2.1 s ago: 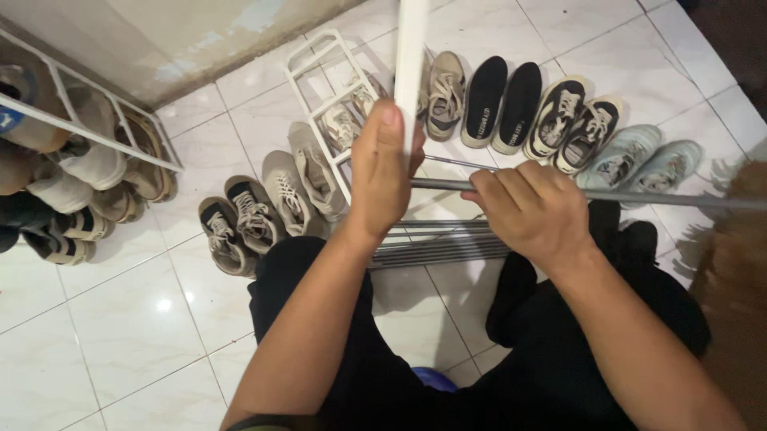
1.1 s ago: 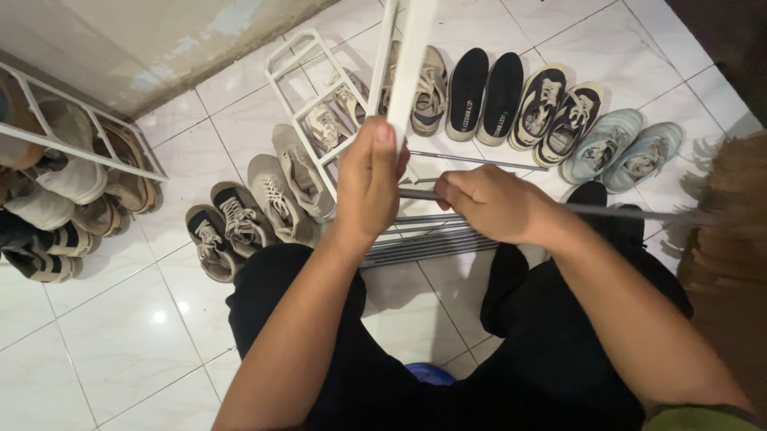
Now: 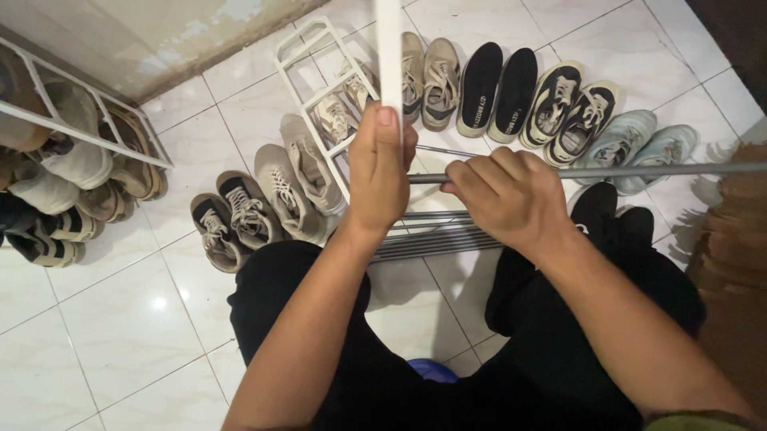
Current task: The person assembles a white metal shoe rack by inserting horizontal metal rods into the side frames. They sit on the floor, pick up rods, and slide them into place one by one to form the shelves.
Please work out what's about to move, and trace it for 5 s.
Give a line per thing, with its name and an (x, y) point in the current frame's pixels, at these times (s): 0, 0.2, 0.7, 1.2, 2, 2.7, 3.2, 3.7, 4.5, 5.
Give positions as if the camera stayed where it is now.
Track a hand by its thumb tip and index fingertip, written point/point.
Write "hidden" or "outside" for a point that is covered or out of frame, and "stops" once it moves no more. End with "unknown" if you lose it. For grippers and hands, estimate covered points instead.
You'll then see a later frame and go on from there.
white plastic rack side frame: (389, 72) (390, 71) (391, 68) (395, 83) (389, 80) (367, 86) (335, 96) (162, 126) (195, 147) (181, 148)
white plastic rack side frame: (328, 98) (328, 98) (328, 98) (328, 98) (328, 98) (328, 98) (328, 98) (328, 98) (331, 111) (347, 94)
gray metal rod: (587, 172) (589, 171) (603, 167) (597, 169) (606, 161) (598, 167) (476, 191) (353, 173) (348, 189) (367, 164)
left hand: (385, 111)/(406, 134) (389, 116)/(405, 139) (396, 124)/(412, 142) (410, 138)/(417, 145) (400, 134)/(412, 143) (371, 138)/(388, 154) (334, 167)/(352, 178) (236, 197)/(244, 205) (243, 202)/(243, 208) (213, 200)/(230, 213)
right hand: (444, 184)/(460, 172) (443, 180)/(458, 182) (432, 179)/(464, 184) (439, 185)/(462, 202) (441, 192)/(462, 195) (420, 197)/(447, 190) (405, 211)/(407, 174) (386, 184)/(385, 163) (391, 215)/(378, 189) (386, 168)/(401, 155)

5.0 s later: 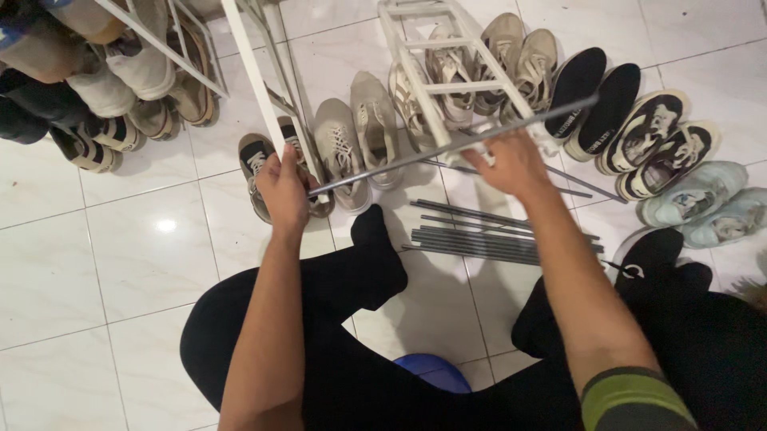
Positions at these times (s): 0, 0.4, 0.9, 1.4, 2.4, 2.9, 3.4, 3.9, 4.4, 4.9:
white plastic rack side frame: (270, 84) (298, 91) (359, 89) (363, 105) (380, 96) stops
white plastic rack side frame: (455, 66) (563, 52) (673, 81) (613, 121) (676, 116) (723, 108) (682, 98) (731, 78) (696, 73) (680, 82)
gray metal rod: (453, 146) (456, 86) (546, 114) (531, 168) (539, 176) (539, 168) (538, 165) (524, 169) (519, 176) (500, 180)
left hand: (288, 146)/(300, 164) (313, 155)/(321, 173) (361, 165)/(349, 168) (536, 187)/(525, 149) (681, 154)/(648, 150) (676, 144)/(641, 145) (674, 145)/(644, 141) (659, 143)/(628, 144) (644, 153)/(624, 149) (625, 158)/(608, 150)
right hand: (464, 154)/(481, 145) (652, 54)/(620, 91) outside/(737, 55) (698, 93)/(646, 99) outside/(756, 110) outside/(739, 104) outside/(712, 104) (732, 147)/(686, 113) (696, 160)/(657, 123) (662, 169)/(639, 131)

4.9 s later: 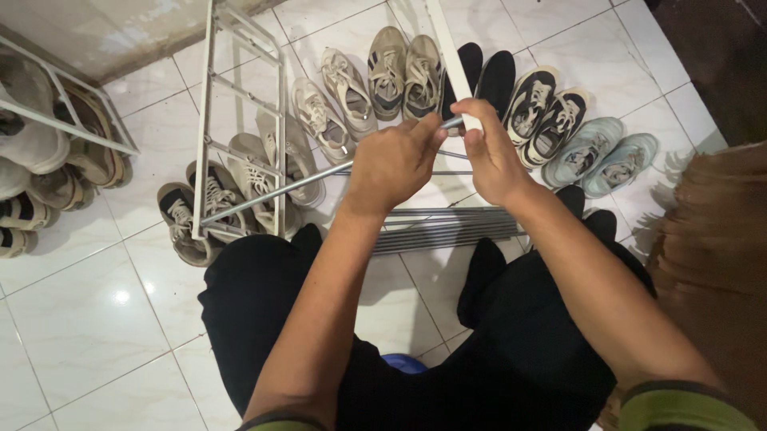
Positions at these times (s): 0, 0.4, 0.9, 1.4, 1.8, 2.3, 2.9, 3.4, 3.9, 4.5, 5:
white plastic rack side frame: (243, 126) (233, 134) (243, 130) (242, 130) (245, 133) (256, 122) (258, 121) (258, 121) (258, 121) (263, 110) (255, 106)
white plastic rack side frame: (451, 62) (448, 86) (454, 90) (484, 73) (496, 71) (474, 86) (467, 96) (467, 96) (467, 96) (467, 96) (466, 86)
gray metal rod: (333, 171) (329, 161) (348, 167) (357, 163) (369, 150) (367, 148) (372, 147) (372, 147) (372, 147) (372, 147) (395, 134)
gray metal rod: hidden hidden (411, 218) (411, 218) (411, 218) (411, 218) (411, 218) (419, 208) (419, 211) (403, 202) (450, 211)
left hand: (443, 131)/(432, 128) (385, 132)/(365, 104) (213, 188)/(204, 199) (202, 185)/(209, 192) (213, 177)/(208, 186) (247, 190)/(238, 181) (319, 229)/(305, 214) (332, 233)/(326, 224) (333, 231)/(330, 224) (288, 197)/(274, 205) (259, 181)/(253, 169)
right hand: (470, 134)/(455, 107) (476, 108)/(471, 78) (464, 107)/(460, 115) (488, 98)/(486, 86) (507, 84)/(503, 77) (505, 97)/(508, 94) (428, 174)/(428, 159) (395, 216)/(395, 211) (397, 219)/(398, 213) (385, 204)/(382, 195) (386, 212)/(392, 199)

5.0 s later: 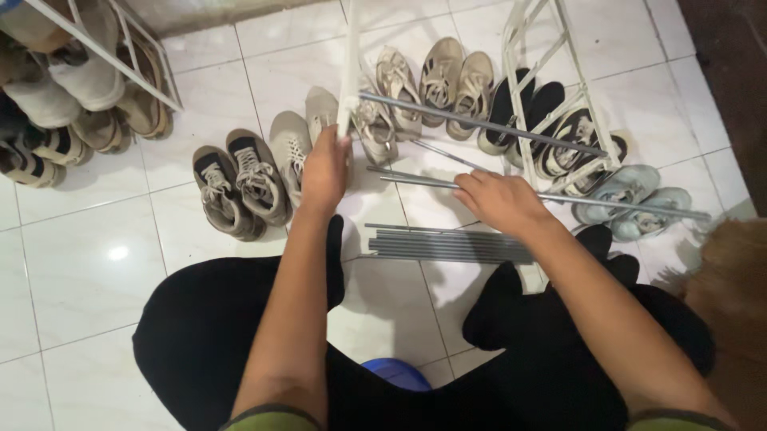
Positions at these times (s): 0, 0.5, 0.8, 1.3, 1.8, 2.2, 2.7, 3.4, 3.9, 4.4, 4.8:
white plastic rack side frame: (351, 72) (412, 65) (455, 45) (495, 9) (625, 29) (727, 103) outside outside outside outside outside
white plastic rack side frame: (551, 96) (587, 92) (597, 101) (606, 97) (588, 148) (593, 142) (554, 156) (566, 143) (600, 131) (582, 134) (570, 135)
gray metal rod: (482, 123) (575, 103) (608, 106) (636, 107) (634, 188) (654, 223) (679, 241) (664, 289) (660, 307) (716, 333) (710, 320)
gray metal rod: (539, 196) (575, 190) (587, 187) (599, 183) outside outside outside outside outside outside outside
left hand: (345, 139)/(338, 129) (443, 102)/(448, 83) (485, 89)/(496, 67) (522, 80)/(531, 61) (617, 145)/(625, 126) (709, 178)/(729, 164) (502, 201)/(482, 181) (539, 166)/(538, 172) (607, 131)/(605, 144) (611, 157)/(622, 139) (590, 169)/(612, 134)
right hand: (458, 194)/(463, 184) (526, 171)/(532, 153) (541, 171)/(545, 155) (561, 171)/(566, 157) (696, 154)/(730, 137) outside outside outside outside (714, 231)/(717, 229) (654, 210)/(661, 199)

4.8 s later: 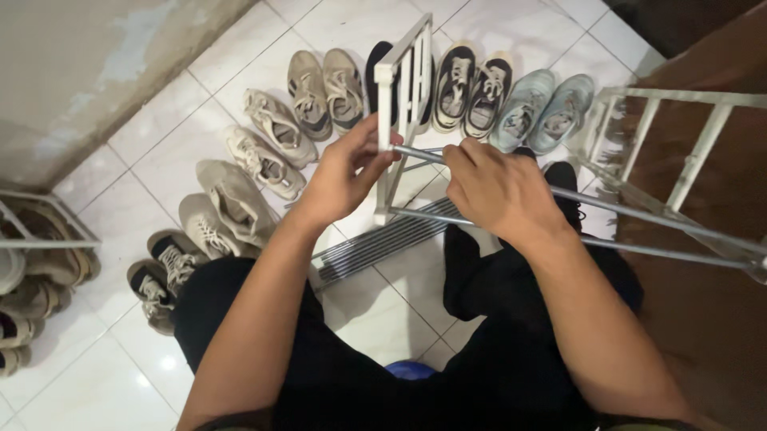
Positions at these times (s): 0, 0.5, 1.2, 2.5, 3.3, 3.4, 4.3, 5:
white plastic rack side frame: (404, 108) (396, 107) (397, 110) (398, 111) (398, 102) (398, 98) (386, 99) (380, 92)
gray metal rod: (569, 237) (561, 235) (559, 235) (559, 233) (559, 235) (557, 234) (549, 233) (536, 230)
gray metal rod: (575, 196) (567, 188) (563, 192) (556, 173) (552, 173) (549, 172) (538, 166) (525, 168)
left hand: (390, 159)/(391, 118) (385, 157)/(377, 113) (386, 158)/(377, 111) (392, 165)/(380, 131) (391, 160)/(377, 132) (390, 157)/(379, 130) (382, 156)/(361, 130) (375, 151)/(356, 153)
right hand: (455, 173)/(455, 161) (427, 166)/(441, 156) (431, 167)/(440, 158) (420, 154)/(439, 166) (415, 153)/(423, 159) (417, 153)/(429, 161) (426, 152)/(438, 156) (405, 157)/(425, 157)

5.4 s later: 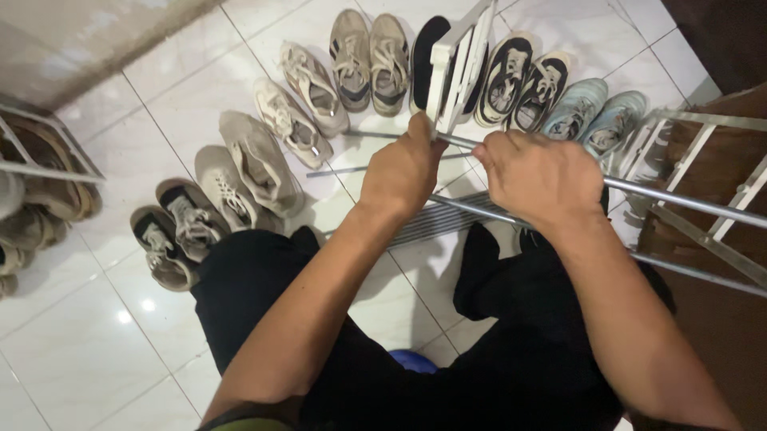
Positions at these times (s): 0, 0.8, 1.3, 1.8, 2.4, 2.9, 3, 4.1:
gray metal rod: (599, 245) (591, 242) (585, 241) (580, 245) (591, 253) (584, 245) (584, 246) (574, 245)
gray metal rod: (605, 181) (599, 179) (587, 170) (584, 174) (589, 187) (586, 174) (587, 176) (577, 170)
left hand: (444, 142)/(421, 134) (442, 143)/(414, 144) (431, 144)/(408, 138) (430, 139)/(405, 132) (435, 147)/(417, 146) (418, 137)/(400, 138) (422, 140)/(404, 143) (453, 151)/(428, 157)
right hand: (478, 149)/(501, 157) (477, 156)/(499, 155) (469, 138)/(486, 157) (465, 153)/(485, 144) (476, 144)/(493, 170) (454, 149)/(469, 139) (454, 146)/(472, 148) (463, 134)/(473, 152)

